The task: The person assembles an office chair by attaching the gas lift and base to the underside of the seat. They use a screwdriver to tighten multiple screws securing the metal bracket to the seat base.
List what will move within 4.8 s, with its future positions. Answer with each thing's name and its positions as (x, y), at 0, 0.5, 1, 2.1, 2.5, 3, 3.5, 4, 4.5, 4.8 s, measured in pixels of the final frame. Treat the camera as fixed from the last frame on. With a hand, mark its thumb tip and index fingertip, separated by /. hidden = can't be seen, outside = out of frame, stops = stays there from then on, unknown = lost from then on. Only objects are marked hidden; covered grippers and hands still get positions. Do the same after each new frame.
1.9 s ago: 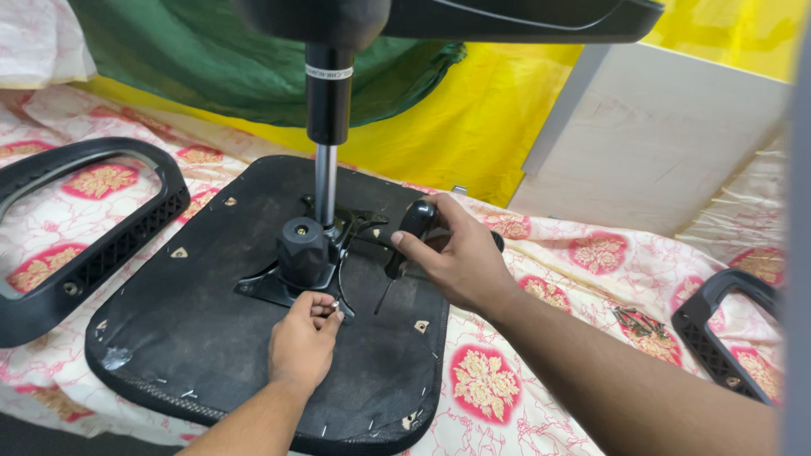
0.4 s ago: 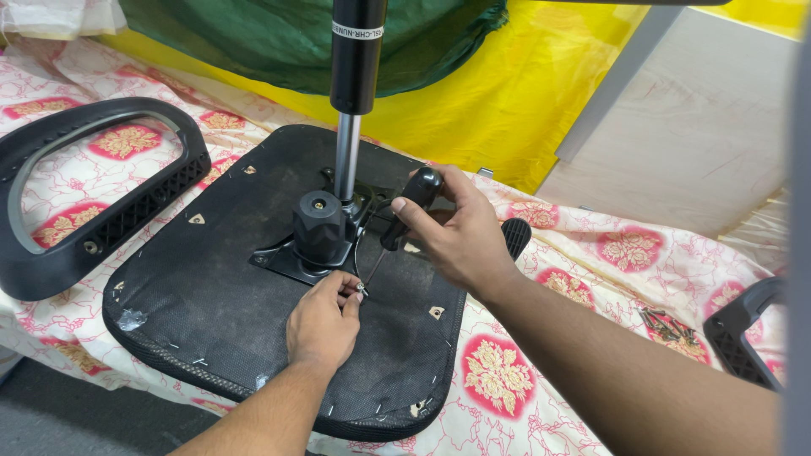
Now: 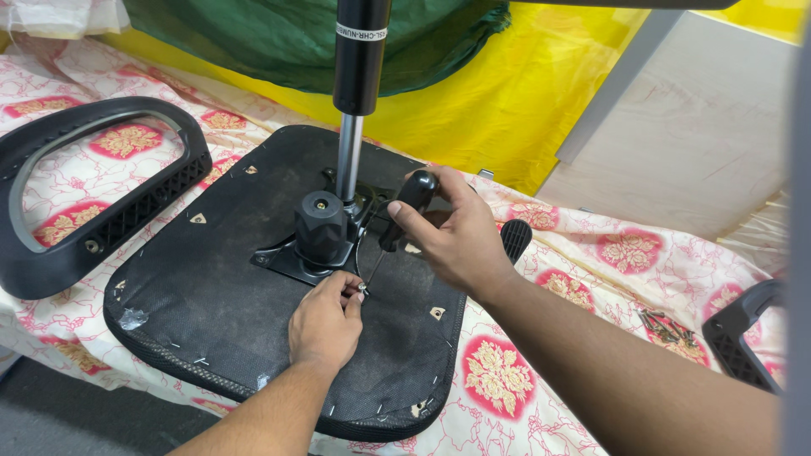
black-handled screwdriver: (399, 222) (398, 220) (391, 222) (383, 225) stops
right hand: (393, 208)/(407, 186) (394, 203)/(409, 187) (380, 212)/(402, 173) (376, 206)/(370, 159) (378, 206)/(368, 154) (376, 214)/(370, 163) (378, 212)/(364, 168) (372, 210)/(365, 161) (378, 206)/(372, 160) (378, 209)/(372, 165)

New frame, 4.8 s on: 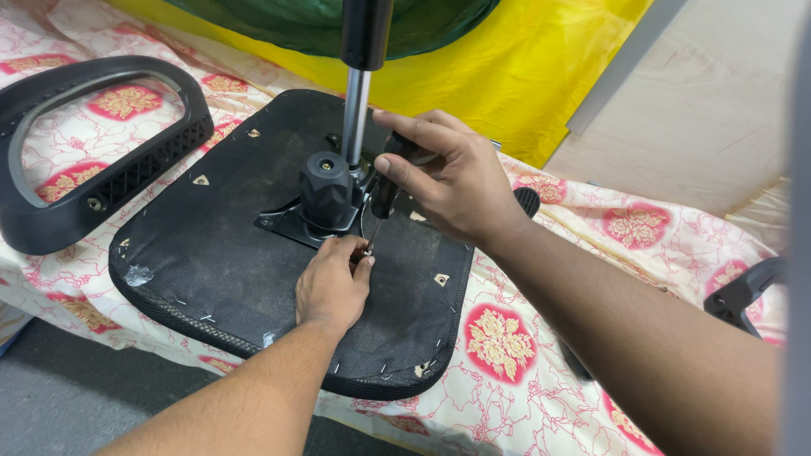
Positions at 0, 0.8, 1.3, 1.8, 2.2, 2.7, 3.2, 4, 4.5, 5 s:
left hand: (370, 262)/(364, 250) (370, 267)/(361, 247) (371, 263)/(362, 252) (371, 263)/(359, 255) (367, 259)/(362, 252) (366, 268)/(354, 239) (359, 271)/(353, 244) (376, 200)/(367, 177) (394, 191)/(388, 158) (397, 179)/(370, 136)
right hand: (384, 167)/(378, 122) (388, 156)/(375, 117) (384, 150)/(377, 116) (402, 151)/(379, 118) (380, 166)/(375, 122) (385, 159)/(376, 120) (382, 165)/(370, 121) (368, 168)/(372, 121) (383, 147)/(373, 116) (376, 157)/(371, 132)

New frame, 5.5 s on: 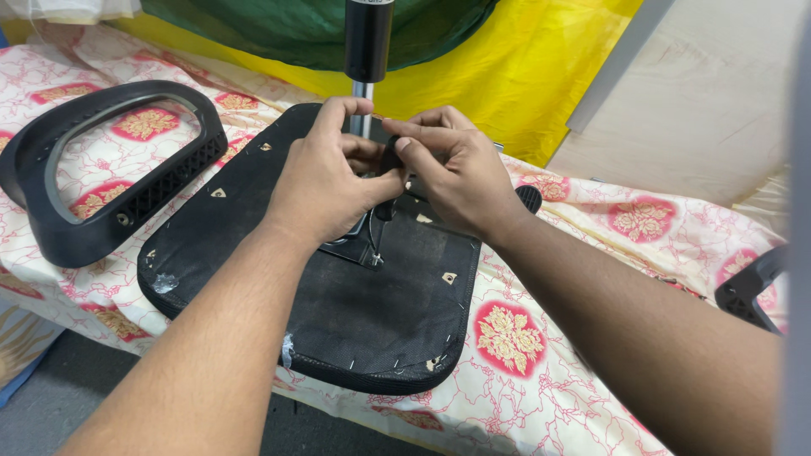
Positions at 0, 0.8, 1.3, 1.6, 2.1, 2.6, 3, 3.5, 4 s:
left hand: (406, 179)/(368, 115) (404, 177)/(376, 125) (428, 170)/(397, 138) (428, 164)/(398, 140) (414, 180)/(377, 112) (415, 175)/(385, 132) (420, 169)/(368, 110) (419, 173)/(382, 114) (429, 166)/(377, 112)
right hand: (399, 145)/(384, 125) (380, 155)/(387, 133) (410, 162)/(396, 139) (398, 161)/(400, 145) (400, 168)/(387, 149) (389, 159)/(399, 146) (407, 162)/(386, 145) (385, 163)/(413, 159) (398, 170)/(385, 149)

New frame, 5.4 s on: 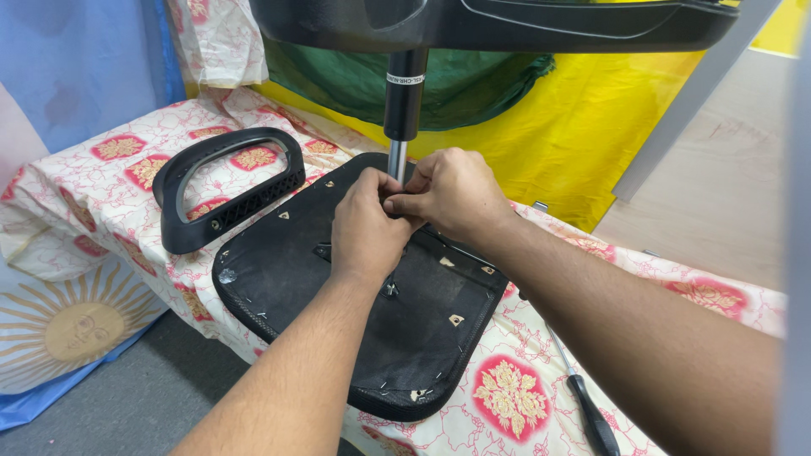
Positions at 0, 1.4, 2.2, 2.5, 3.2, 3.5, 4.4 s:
black-handled screwdriver: (397, 218) (398, 213) (397, 228) (401, 230) (401, 234) (399, 219) (398, 212)
left hand: (428, 212)/(396, 194) (421, 206)/(388, 168) (384, 190)/(368, 144) (384, 196)/(374, 156) (423, 215)/(399, 167) (428, 223)/(397, 160) (426, 212)/(391, 155)
right hand: (393, 208)/(416, 199) (400, 188)/(420, 188) (406, 206)/(393, 184) (401, 204)/(417, 196) (403, 195)/(395, 183) (408, 201)/(399, 189) (405, 188)/(405, 181)

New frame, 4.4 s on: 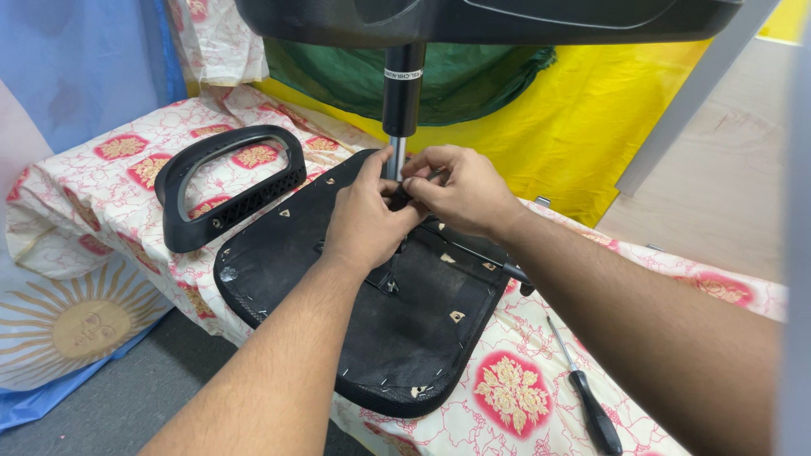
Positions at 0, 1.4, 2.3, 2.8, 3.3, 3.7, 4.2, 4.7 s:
left hand: (427, 209)/(392, 152) (421, 206)/(387, 140) (421, 208)/(391, 154) (432, 219)/(398, 163) (423, 216)/(399, 167) (418, 215)/(404, 156) (421, 217)/(406, 148) (422, 219)/(411, 165)
right hand: (405, 185)/(406, 178) (415, 195)/(402, 186) (405, 197)/(399, 184) (394, 201)/(408, 197) (380, 190)/(425, 201) (382, 187)/(412, 185) (399, 194)/(408, 186) (399, 184)/(445, 204)

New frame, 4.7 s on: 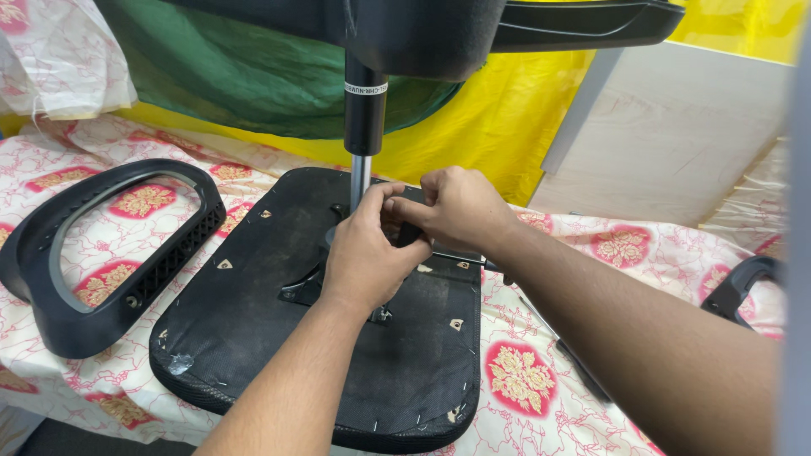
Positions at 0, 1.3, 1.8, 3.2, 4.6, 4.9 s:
left hand: (428, 243)/(398, 189) (426, 232)/(401, 184) (431, 238)/(395, 183) (433, 238)/(392, 164) (420, 224)/(383, 158) (433, 238)/(380, 166)
right hand: (388, 210)/(437, 220) (408, 207)/(405, 197) (390, 211)/(431, 220) (400, 219)/(414, 212) (403, 207)/(397, 191) (398, 217)/(414, 213)

